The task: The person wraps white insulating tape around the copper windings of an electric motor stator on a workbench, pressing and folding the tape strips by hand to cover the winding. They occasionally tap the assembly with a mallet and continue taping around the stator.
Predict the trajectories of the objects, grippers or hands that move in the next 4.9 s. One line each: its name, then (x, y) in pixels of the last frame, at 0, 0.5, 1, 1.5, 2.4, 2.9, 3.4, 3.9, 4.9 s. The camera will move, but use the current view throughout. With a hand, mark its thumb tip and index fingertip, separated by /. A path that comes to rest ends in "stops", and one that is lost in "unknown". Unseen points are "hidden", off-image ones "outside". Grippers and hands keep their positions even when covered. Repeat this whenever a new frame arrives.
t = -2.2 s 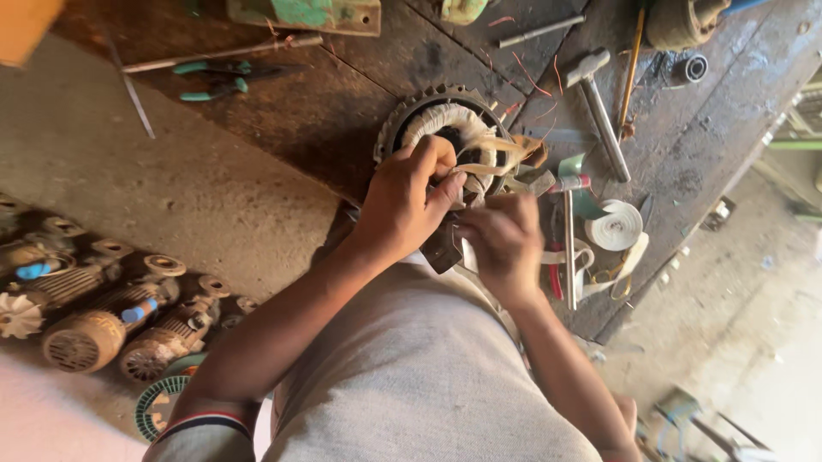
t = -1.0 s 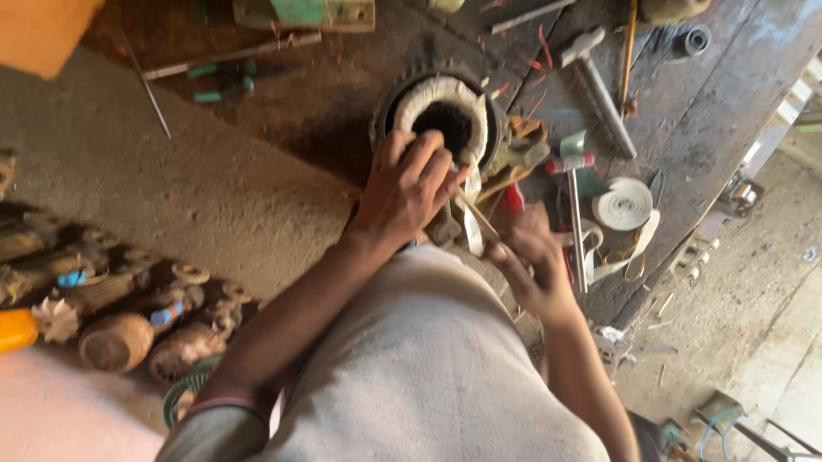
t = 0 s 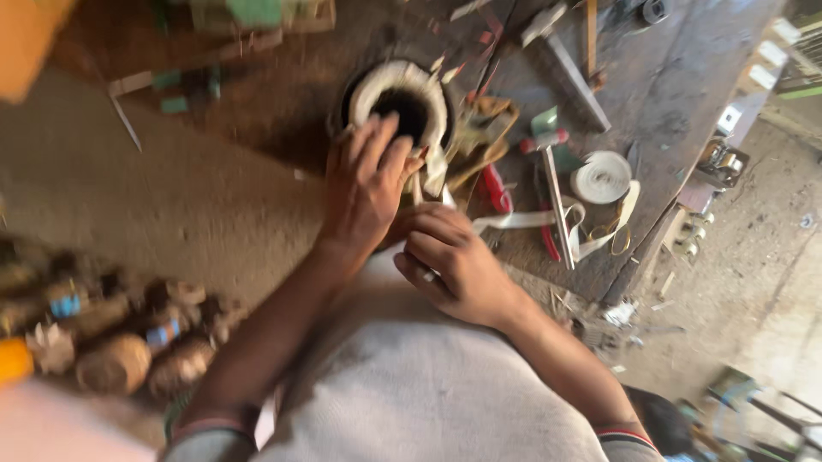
red-tipped mallet with metal handle: (554, 187) (554, 187) (589, 150) (656, 244) (495, 117) (579, 125) (562, 193) stops
white insulating tape strip: (419, 190) (395, 189) (397, 192) (395, 194) (400, 200) (400, 192) (386, 185) stops
left hand: (421, 159)/(406, 145) (355, 180)/(367, 211) (354, 164)/(370, 203) (357, 165)/(365, 209) (359, 173)/(373, 210) (360, 171)/(369, 207) (349, 145)/(343, 142) (345, 92)/(340, 82) (382, 209)/(382, 186)
right hand: (397, 266)/(404, 257) (494, 158)/(495, 158) (553, 150)/(563, 119) (510, 207)/(497, 171) (468, 142)/(445, 110) (548, 127)/(564, 103) (504, 82)/(508, 40) (468, 139)/(472, 117) (407, 234)/(405, 230)

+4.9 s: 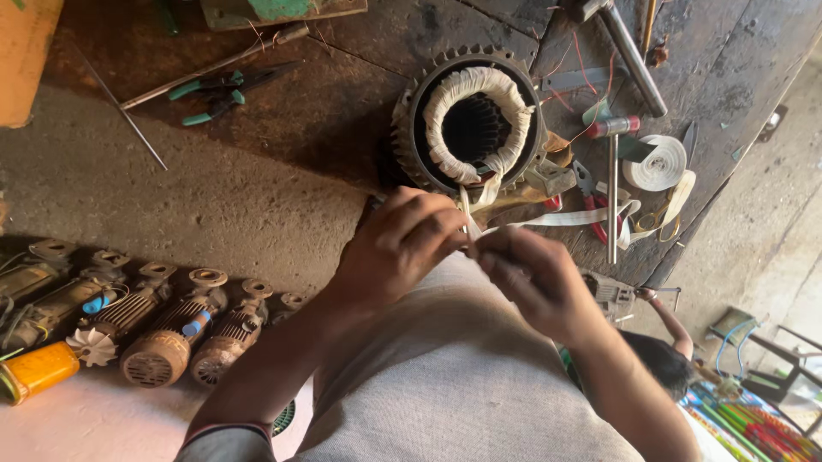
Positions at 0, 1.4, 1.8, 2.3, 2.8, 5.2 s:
motor stator with taped windings: (471, 127) (471, 127) (471, 127) (471, 127) (477, 130) (487, 107)
white insulating tape strip: (469, 218) (480, 199) (473, 211) (468, 194) (512, 204) (492, 173)
left hand: (456, 238)/(458, 215) (443, 212)/(459, 194) (432, 194)/(430, 187) (446, 181)/(433, 167) (469, 169)/(453, 171) (477, 142)/(473, 139)
right hand: (487, 265)/(480, 258) (474, 230)/(478, 210) (485, 213)/(489, 180) (477, 202)/(483, 171) (558, 244)/(559, 222) unknown

